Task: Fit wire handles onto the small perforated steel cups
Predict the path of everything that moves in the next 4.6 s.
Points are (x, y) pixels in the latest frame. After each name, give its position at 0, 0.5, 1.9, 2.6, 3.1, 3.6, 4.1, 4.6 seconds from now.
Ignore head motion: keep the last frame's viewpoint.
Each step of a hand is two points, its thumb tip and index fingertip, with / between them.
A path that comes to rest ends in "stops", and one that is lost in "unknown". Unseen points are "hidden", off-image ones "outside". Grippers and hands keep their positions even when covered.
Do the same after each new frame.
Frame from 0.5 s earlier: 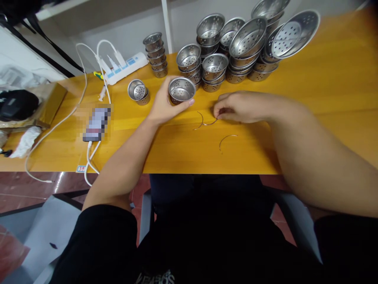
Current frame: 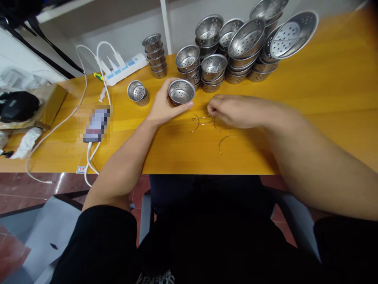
small perforated steel cup: (181, 92) (179, 92) (188, 92) (196, 98) (192, 100) (194, 100) (191, 96) (188, 95)
curved wire handle: (209, 115) (216, 101) (205, 83) (203, 89) (198, 99) (195, 100) (194, 98) (189, 98)
left hand: (188, 112)/(181, 84) (190, 108)/(180, 82) (197, 105)/(188, 80) (207, 115)/(197, 87) (201, 114)/(198, 92) (203, 116)/(198, 90) (197, 111)/(193, 87) (197, 106)/(192, 84)
right hand: (211, 115)/(215, 116) (203, 91)/(206, 87) (198, 84)/(201, 84) (194, 87)/(196, 87) (199, 105)/(201, 99) (195, 106)/(204, 102) (194, 100)/(200, 89) (198, 109)/(193, 101)

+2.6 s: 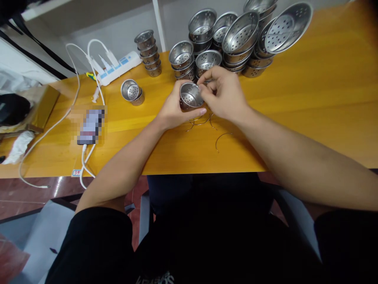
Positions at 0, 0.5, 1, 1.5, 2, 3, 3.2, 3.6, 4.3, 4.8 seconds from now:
small perforated steel cup: (191, 96) (187, 98) (189, 98) (186, 94) (183, 93) (203, 61) (216, 40) (210, 49) (208, 53) (208, 53)
small perforated steel cup: (131, 90) (131, 90) (131, 90) (131, 90) (131, 90) (131, 90) (131, 90) (131, 90) (131, 88) (142, 87)
small perforated steel cup: (138, 101) (138, 101) (138, 101) (138, 101) (138, 101) (138, 101) (138, 101) (138, 101) (144, 97) (149, 93)
curved wire handle: (198, 87) (192, 98) (190, 98) (188, 96) (184, 97) (202, 69) hidden hidden hidden hidden
left hand: (203, 113)/(192, 85) (196, 112)/(193, 90) (199, 114)/(193, 89) (193, 109)/(188, 85) (192, 104)/(186, 82) (190, 101)/(182, 74) (190, 103)/(184, 76) (191, 100)/(186, 77) (154, 85)/(132, 77) (165, 92)/(154, 94)
right hand: (188, 85)/(190, 85) (193, 103)/(196, 97) (189, 105)/(199, 100) (188, 99)/(195, 87) (193, 107)/(188, 100) (200, 80)/(203, 77) (206, 69)/(211, 58) (202, 76)/(207, 57) (208, 91)/(205, 85) (210, 117)/(206, 116)

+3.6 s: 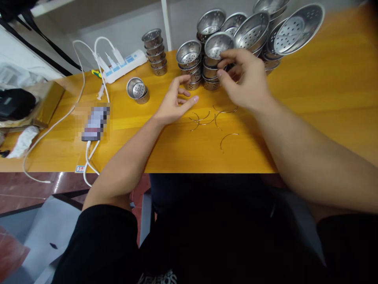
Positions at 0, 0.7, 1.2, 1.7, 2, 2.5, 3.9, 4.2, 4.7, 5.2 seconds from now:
small perforated steel cup: (136, 88) (137, 85) (148, 84) (151, 80) (154, 80) (174, 85) (179, 96) stops
small perforated steel cup: (142, 99) (149, 95) (155, 91) (159, 85) (163, 85) (151, 93) stops
curved wire handle: hidden hidden hidden hidden hidden hidden hidden hidden (206, 122) (206, 112)
left hand: (197, 99)/(192, 77) (159, 83)/(138, 75) (171, 91)/(159, 92) (163, 82)/(151, 74) (172, 86)/(153, 69) (186, 101)/(172, 72) (189, 114)/(182, 88) (188, 114)/(182, 88) (188, 114)/(182, 87) (186, 112)/(177, 78)
right hand: (209, 75)/(215, 57) (214, 90)/(211, 85) (215, 117)/(211, 116) (213, 117)/(213, 117) (208, 120)/(203, 116) (206, 123)/(209, 123) (223, 99)/(220, 104) (206, 121)/(203, 112) (212, 119)/(211, 122) (212, 115)/(210, 116)

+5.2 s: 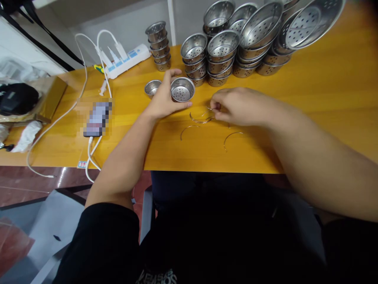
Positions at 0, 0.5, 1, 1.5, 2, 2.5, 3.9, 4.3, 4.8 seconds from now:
small perforated steel cup: (182, 90) (179, 87) (188, 85) (201, 93) (202, 93) (199, 93) (193, 90) (193, 91) (220, 79)
curved wire handle: (210, 110) (206, 105) (213, 76) (209, 85) (205, 86) (200, 92) (195, 92) (193, 94) (221, 85)
left hand: (189, 110)/(181, 74) (190, 106)/(181, 79) (198, 102)/(187, 72) (211, 112)/(201, 79) (213, 112)/(201, 81) (208, 108)/(202, 83) (201, 105)/(194, 79) (202, 107)/(196, 80) (200, 101)/(195, 79)
right hand: (215, 113)/(214, 114) (210, 107)/(209, 110) (207, 79)/(210, 81) (193, 94)/(198, 79) (199, 84)/(200, 77) (193, 86)/(195, 85) (201, 92)/(199, 90) (201, 107)/(192, 99) (223, 96)/(224, 90)

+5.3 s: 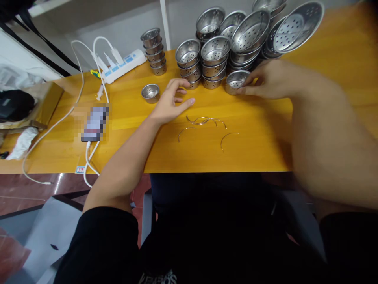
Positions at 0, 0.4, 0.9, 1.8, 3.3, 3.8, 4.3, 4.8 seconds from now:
small perforated steel cup: (151, 93) (151, 93) (157, 88) (190, 93) (188, 92) (189, 92) (188, 92) (183, 89)
curved wire handle: hidden hidden hidden hidden (213, 114) (211, 117) (211, 102) (203, 85)
left hand: (194, 101)/(189, 88) (177, 86)/(168, 72) (163, 95)/(156, 74) (196, 109)/(188, 84) (194, 108)/(187, 83) (194, 109)/(187, 83) (195, 108)/(187, 83) (190, 105)/(181, 81)
right hand: (237, 92)/(240, 90) (233, 93)/(238, 87) (238, 93)/(244, 89) (205, 117)/(204, 120) (222, 120)/(222, 118) (217, 122)/(221, 118) (219, 112)/(216, 109) (198, 93)/(207, 93)

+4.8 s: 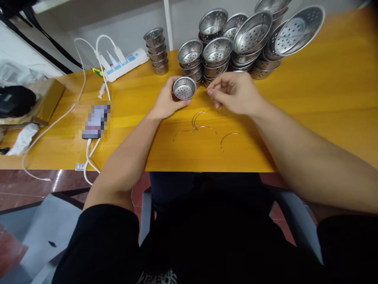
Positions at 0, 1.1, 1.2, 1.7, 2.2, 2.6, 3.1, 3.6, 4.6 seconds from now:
small perforated steel cup: (184, 89) (193, 94) (193, 94) (195, 94) (194, 95) (193, 97) (194, 97) (192, 93) (190, 91)
curved wire handle: (204, 86) (200, 85) (200, 85) (197, 92) (195, 94) (196, 96) (196, 97) (193, 95) (192, 95)
left hand: (191, 105)/(182, 81) (202, 109)/(192, 83) (201, 110)/(193, 83) (203, 112)/(196, 82) (203, 109)/(197, 86) (201, 114)/(198, 90) (205, 113)/(198, 90) (201, 108)/(194, 85) (199, 107)/(195, 77)
right hand: (199, 94)/(207, 93) (198, 86)/(196, 86) (198, 87)/(196, 87) (199, 90)/(197, 84) (195, 90)/(198, 93) (201, 98)/(207, 99) (194, 100)/(206, 99) (198, 91)/(201, 89) (193, 106)/(197, 96)

